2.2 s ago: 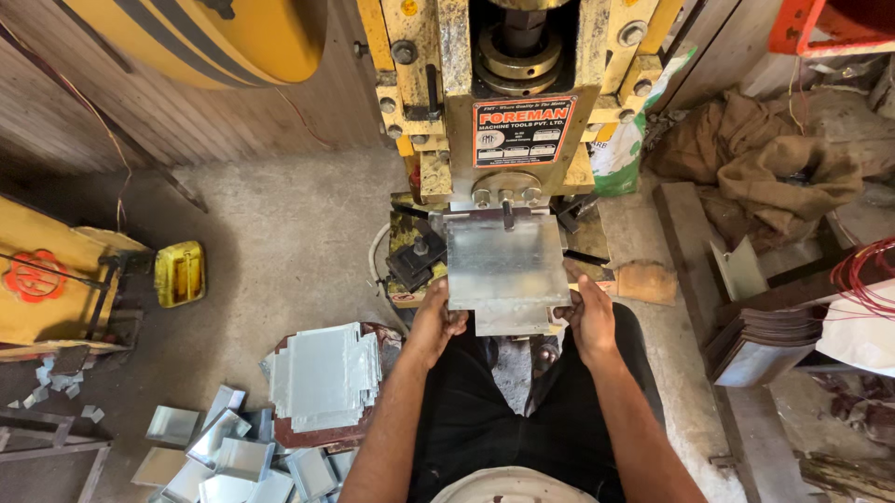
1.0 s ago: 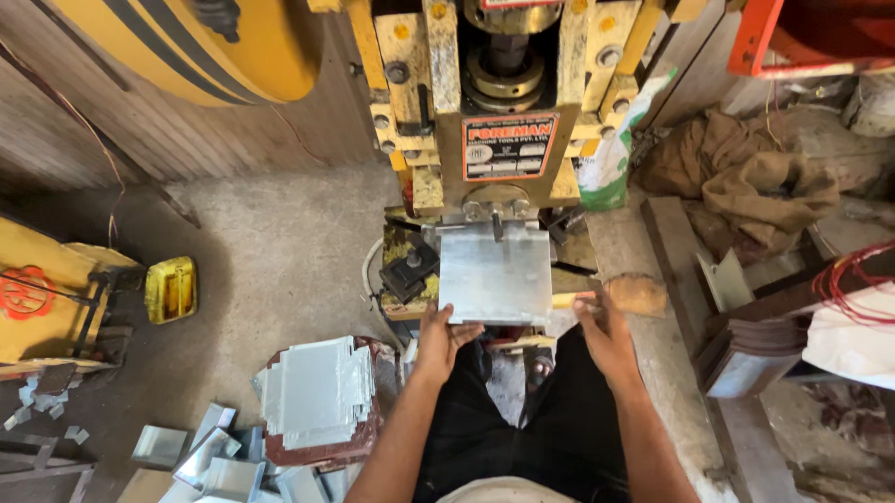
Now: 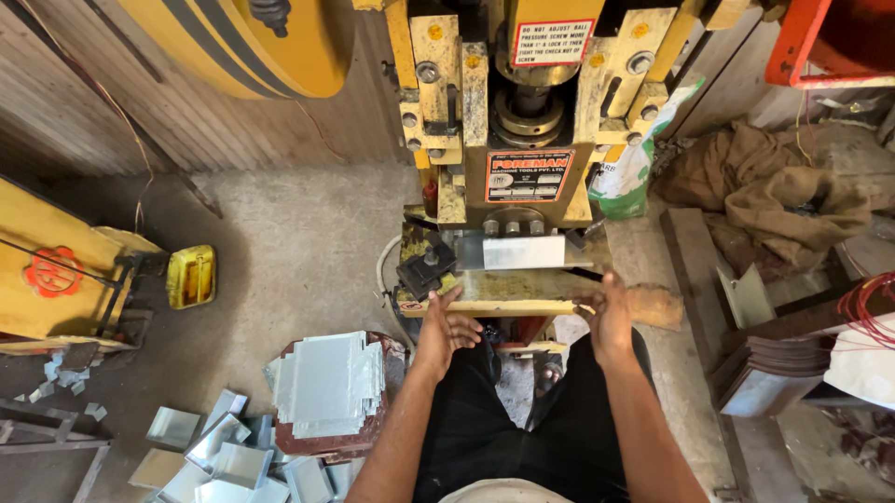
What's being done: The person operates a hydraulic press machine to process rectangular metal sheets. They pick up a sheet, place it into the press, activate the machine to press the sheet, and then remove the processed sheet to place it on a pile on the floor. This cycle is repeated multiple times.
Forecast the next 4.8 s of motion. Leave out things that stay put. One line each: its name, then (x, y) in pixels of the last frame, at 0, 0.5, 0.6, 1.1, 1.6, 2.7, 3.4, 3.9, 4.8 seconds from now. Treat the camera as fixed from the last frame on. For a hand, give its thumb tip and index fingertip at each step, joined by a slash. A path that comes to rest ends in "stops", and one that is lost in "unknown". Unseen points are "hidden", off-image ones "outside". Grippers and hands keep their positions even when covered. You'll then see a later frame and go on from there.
notched galvanized metal sheet: (517, 253) (547, 274) (520, 267) (510, 266) (509, 258) (511, 256) (510, 246) (523, 263) (277, 423)
left hand: (429, 293)/(461, 288) (489, 311)/(504, 302) (481, 304)/(474, 290) (470, 302)/(471, 287) (505, 324)/(507, 324) (477, 296)/(458, 265) (472, 281)/(447, 262) (473, 302)/(458, 273) (298, 457)/(313, 445)
right hand: (609, 276)/(591, 272) (572, 303)/(581, 286) (544, 315)/(542, 308) (526, 309)/(519, 309) (531, 312)/(533, 305) (531, 292)/(562, 259) (537, 281)/(565, 255) (559, 301)/(584, 271) (420, 386)/(413, 380)

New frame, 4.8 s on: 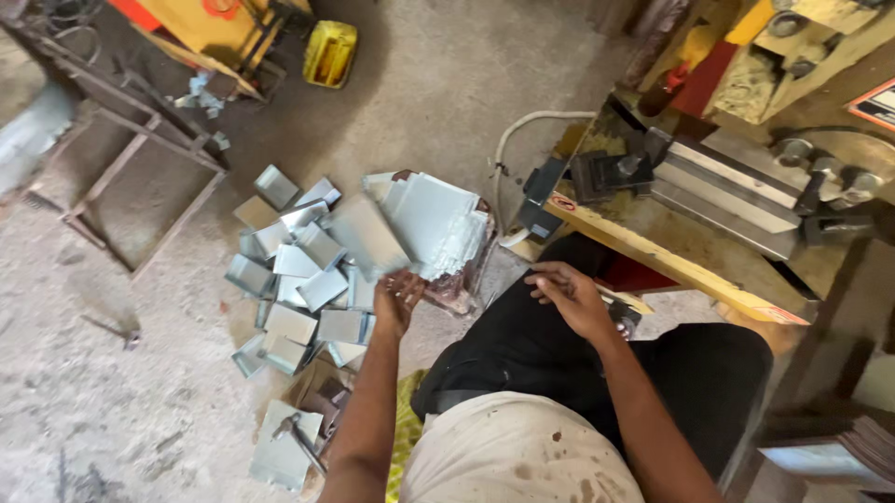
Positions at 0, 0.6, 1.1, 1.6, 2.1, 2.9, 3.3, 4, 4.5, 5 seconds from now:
notched galvanized metal sheet: (369, 235) (347, 186) (329, 148) stops
notched galvanized metal sheet: (431, 221) (431, 221) (424, 214) (424, 215) (430, 160) (681, 288) (704, 255) (736, 229) (755, 214) (771, 265)
left hand: (384, 275)/(397, 272) (427, 235)/(417, 248) (433, 243)/(415, 255) (414, 251)/(396, 248) (430, 196)/(438, 203) (673, 336)/(690, 339) (617, 238)/(626, 250) (648, 223)/(662, 234) (639, 211)/(673, 227) (702, 270)/(724, 249)
right hand: (543, 282)/(534, 271) (637, 282)/(627, 273) (636, 284)/(624, 278) (632, 285)/(620, 282) (630, 282)/(619, 277) (732, 351)/(716, 327) (747, 338)/(755, 321) (827, 308)/(810, 281) (879, 283)/(816, 269) (741, 376)/(703, 347)

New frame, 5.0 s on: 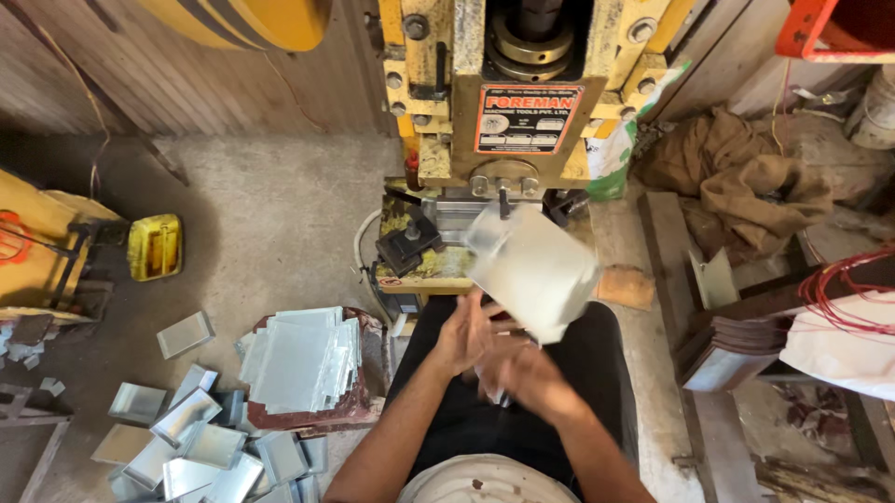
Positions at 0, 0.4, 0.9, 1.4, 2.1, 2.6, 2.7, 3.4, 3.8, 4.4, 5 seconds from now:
notched galvanized metal sheet: (534, 270) (523, 284) (497, 256) (492, 251) (542, 249) (487, 250) (491, 252) (497, 229) (494, 243) (499, 237) (496, 226)
left hand: (472, 299)/(490, 275) (472, 299)/(471, 282) (443, 283)/(451, 289) (424, 269)/(450, 281) (461, 276)/(483, 275) (439, 287)/(440, 279) (440, 281)/(442, 272) (488, 312)/(488, 313) (500, 269)/(505, 288) (469, 288)/(443, 254) (453, 264)/(440, 236)
right hand: (517, 364)/(492, 356) (618, 302)/(618, 289) (559, 293)/(555, 271) (574, 266)/(555, 270) (568, 280)/(569, 271) (499, 298)/(486, 308) (499, 292)/(491, 300) (510, 293)/(511, 283) (565, 288)/(533, 287) (512, 282)/(552, 250) (520, 264)/(546, 235)

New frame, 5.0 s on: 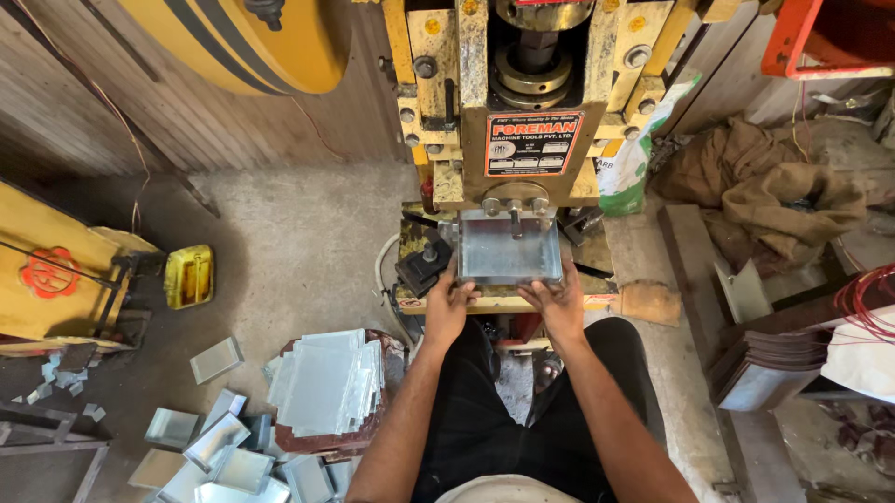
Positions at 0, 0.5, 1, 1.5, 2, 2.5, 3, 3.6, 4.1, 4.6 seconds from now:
notched galvanized metal sheet: (510, 247) (511, 263) (472, 335) (251, 494) (215, 450) stops
notched galvanized metal sheet: (324, 381) (324, 381) (324, 381) (324, 381) (324, 381) (322, 394) (287, 335) (509, 336) (507, 289) (508, 278)
left hand: (470, 286)/(456, 259) (481, 294)/(458, 257) (426, 358)/(437, 364) outside/(300, 502) (310, 433)/(300, 445) (313, 422)/(293, 466) (292, 363)/(295, 363) (465, 344)/(480, 334) (457, 319)/(463, 316) (449, 301)/(461, 306)
right hand: (536, 285)/(561, 254) (531, 285)/(554, 252) (527, 334)/(537, 313) (389, 407)/(382, 403) (432, 380)/(424, 378) (481, 374)/(475, 374) (490, 373)/(483, 370) (558, 347)/(543, 323) (556, 311)/(553, 289) (568, 290)/(563, 274)

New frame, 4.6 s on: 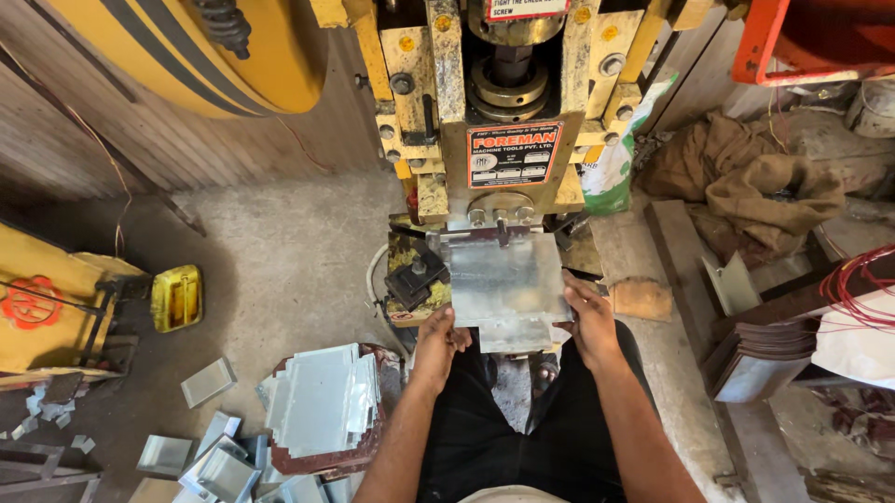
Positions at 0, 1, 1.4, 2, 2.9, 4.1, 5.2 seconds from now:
notched galvanized metal sheet: (506, 282) (519, 295) (501, 279) (504, 278) (517, 267) (502, 271) (507, 269)
left hand: (449, 310)/(462, 314) (469, 342)/(496, 316) (450, 308)/(455, 311) (452, 316)/(461, 305) (464, 315)/(485, 295) (496, 344)/(504, 351) (460, 307)/(455, 279)
right hand: (567, 291)/(561, 275) (522, 428)/(494, 427) (577, 304)/(583, 285) (570, 305)/(559, 292) (569, 271)/(562, 269) (517, 313)/(512, 316) (535, 302)/(559, 275)

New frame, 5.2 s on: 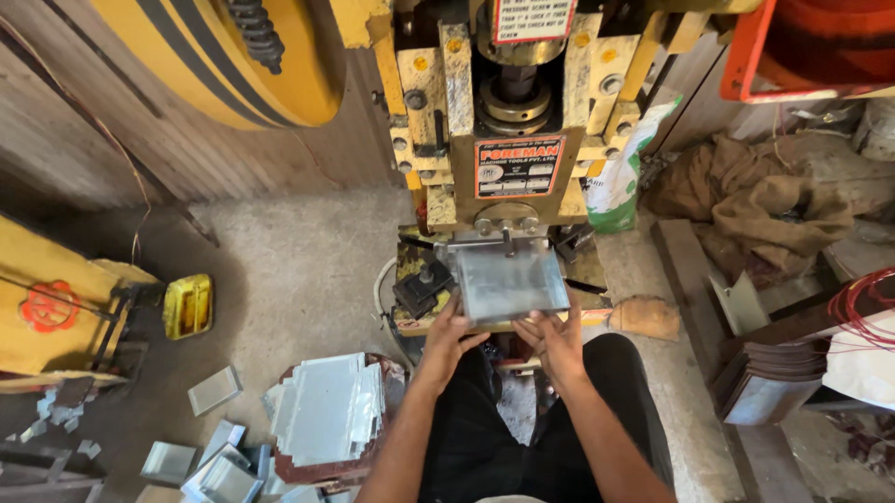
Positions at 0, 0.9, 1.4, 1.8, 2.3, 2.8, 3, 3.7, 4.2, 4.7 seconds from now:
notched galvanized metal sheet: (510, 281) (506, 274) (505, 275) (511, 272) (498, 312) (334, 450) outside outside stops
notched galvanized metal sheet: (326, 408) (326, 408) (326, 408) (326, 408) (326, 408) (326, 408) (326, 408) (316, 409) (379, 324) (513, 322)
left hand: (462, 316)/(459, 289) (464, 305)/(454, 282) (461, 306)/(441, 289) (475, 293)/(458, 270) (422, 348)/(439, 344) (323, 485)/(346, 489) outside (306, 412)/(318, 423) (344, 358)/(352, 352) (452, 336)/(450, 326)
right hand: (537, 314)/(562, 289) (530, 306)/(549, 273) (533, 304)/(554, 273) (543, 287)/(562, 260) (539, 331)/(555, 313) (418, 430)/(411, 420) (415, 428)/(409, 422) (471, 393)/(464, 391) (511, 366)/(490, 377) (568, 351)/(556, 327)

